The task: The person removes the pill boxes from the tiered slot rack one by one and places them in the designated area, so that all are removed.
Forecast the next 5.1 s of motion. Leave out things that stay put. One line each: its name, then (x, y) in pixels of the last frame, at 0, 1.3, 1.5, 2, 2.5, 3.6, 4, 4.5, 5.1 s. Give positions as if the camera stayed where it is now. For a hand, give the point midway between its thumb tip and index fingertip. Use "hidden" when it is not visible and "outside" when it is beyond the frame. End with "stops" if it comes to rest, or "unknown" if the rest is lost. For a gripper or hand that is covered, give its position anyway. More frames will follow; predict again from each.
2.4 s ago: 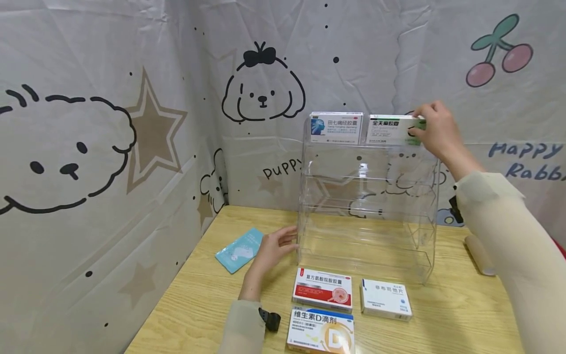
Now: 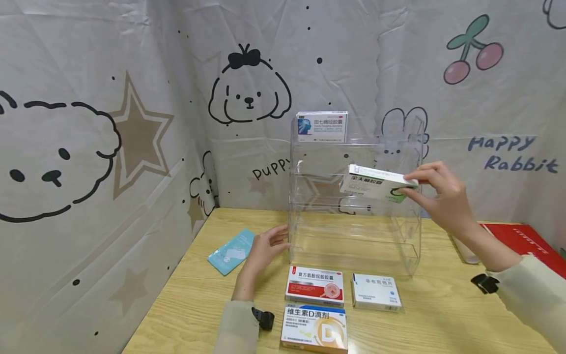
green and white pill box: (378, 183) (398, 302) (398, 317) (399, 341) (395, 340) (391, 337) stops
right hand: (400, 184) (417, 298) (418, 310) (417, 331) (412, 327) (402, 322) (402, 324) (405, 299) (392, 232)

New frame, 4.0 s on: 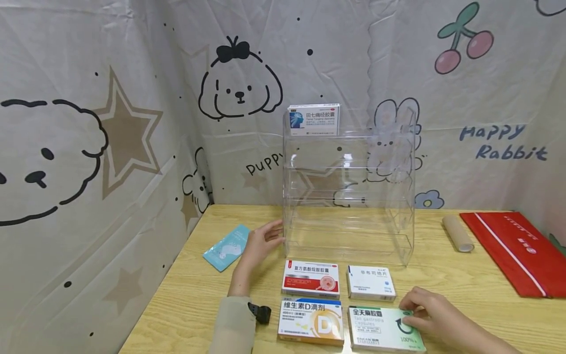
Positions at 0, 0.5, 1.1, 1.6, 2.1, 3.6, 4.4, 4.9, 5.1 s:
white pill box with blue head picture: (314, 120) (314, 120) (314, 120) (314, 120) (314, 120) (314, 120) (319, 119) (325, 113) (328, 110)
right hand: (396, 314) (398, 289) (385, 225) (366, 169) (350, 135) (329, 115) (336, 114) (344, 109) (347, 106)

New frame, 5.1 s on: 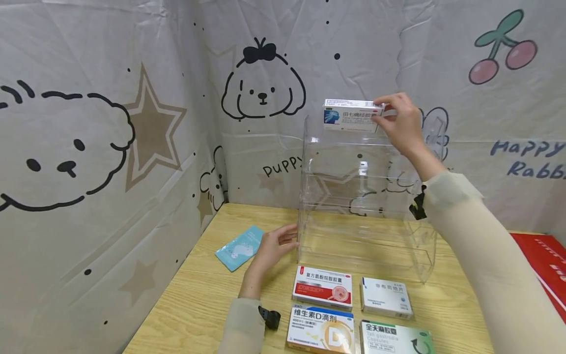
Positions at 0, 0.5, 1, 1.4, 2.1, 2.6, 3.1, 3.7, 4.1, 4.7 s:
white pill box with blue head picture: (352, 115) (364, 125) (383, 146) (399, 174) (423, 232) (448, 268) (465, 298) (483, 322) (489, 332) (475, 320)
right hand: (372, 112) (386, 123) (405, 146) (423, 172) (449, 234) (472, 265) (490, 293) (506, 313) (513, 321) (488, 303)

